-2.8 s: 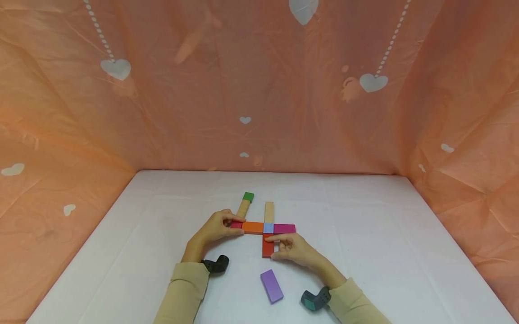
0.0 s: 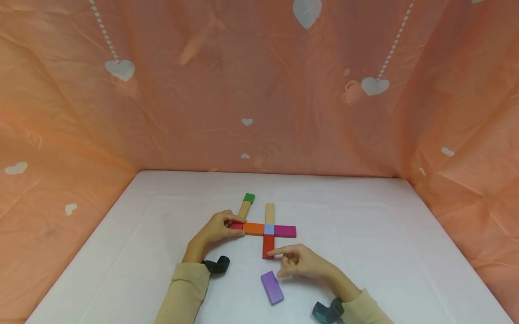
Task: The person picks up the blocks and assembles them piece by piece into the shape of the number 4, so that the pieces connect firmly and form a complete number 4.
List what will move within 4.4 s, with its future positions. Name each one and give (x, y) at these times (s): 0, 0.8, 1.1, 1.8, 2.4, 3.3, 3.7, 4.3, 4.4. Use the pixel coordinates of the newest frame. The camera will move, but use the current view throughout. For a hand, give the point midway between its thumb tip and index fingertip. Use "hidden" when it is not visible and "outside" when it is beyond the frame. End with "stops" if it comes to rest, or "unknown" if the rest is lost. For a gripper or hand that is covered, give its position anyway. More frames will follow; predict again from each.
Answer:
right hand: (270, 267) (273, 282) (273, 286) (273, 288) (272, 288) (269, 283) stops

